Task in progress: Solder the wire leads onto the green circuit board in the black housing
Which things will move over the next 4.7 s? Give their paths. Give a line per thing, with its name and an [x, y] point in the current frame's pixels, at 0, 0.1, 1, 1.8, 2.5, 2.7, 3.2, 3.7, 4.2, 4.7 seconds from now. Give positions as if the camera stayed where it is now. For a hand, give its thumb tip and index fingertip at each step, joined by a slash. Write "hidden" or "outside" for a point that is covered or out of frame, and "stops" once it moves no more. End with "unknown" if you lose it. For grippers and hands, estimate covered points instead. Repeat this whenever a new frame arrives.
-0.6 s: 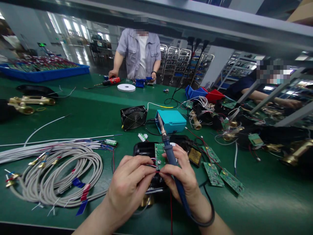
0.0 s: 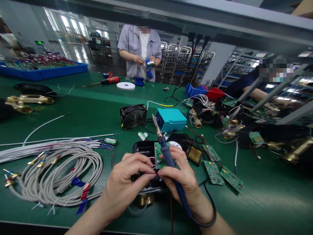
blue soldering iron: [169, 159] [168, 159] [198, 160] [212, 170] [211, 169] [213, 169] [209, 154] [181, 153] [180, 153] [177, 151]
left hand: [153, 170]/[155, 175] [152, 170]/[155, 176] [149, 167]/[150, 173] [148, 166]/[150, 174] [149, 167]/[150, 174] [149, 166]/[150, 174] [149, 167]/[150, 174] [149, 166]/[150, 174] [148, 167]/[149, 175] [144, 169]/[148, 169]
right hand: [162, 170]/[159, 173] [162, 170]/[158, 174] [191, 159]/[193, 144] [224, 161]/[211, 164] [222, 160]/[211, 164] [227, 160]/[214, 163] [215, 156]/[210, 146] [166, 161]/[174, 146] [165, 162]/[172, 148] [165, 161]/[171, 149]

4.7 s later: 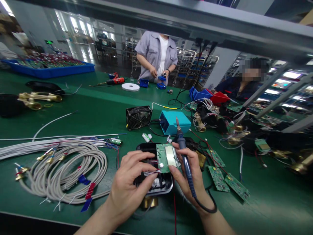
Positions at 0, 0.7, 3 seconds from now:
blue soldering iron: [184, 155] [186, 154] [191, 152]
green circuit board with LCD: [166, 158] [171, 155] [176, 152]
black housing with brass fitting: [153, 168] [161, 171] [164, 162]
left hand: [152, 171]/[156, 171] [166, 206]/[151, 155] unknown

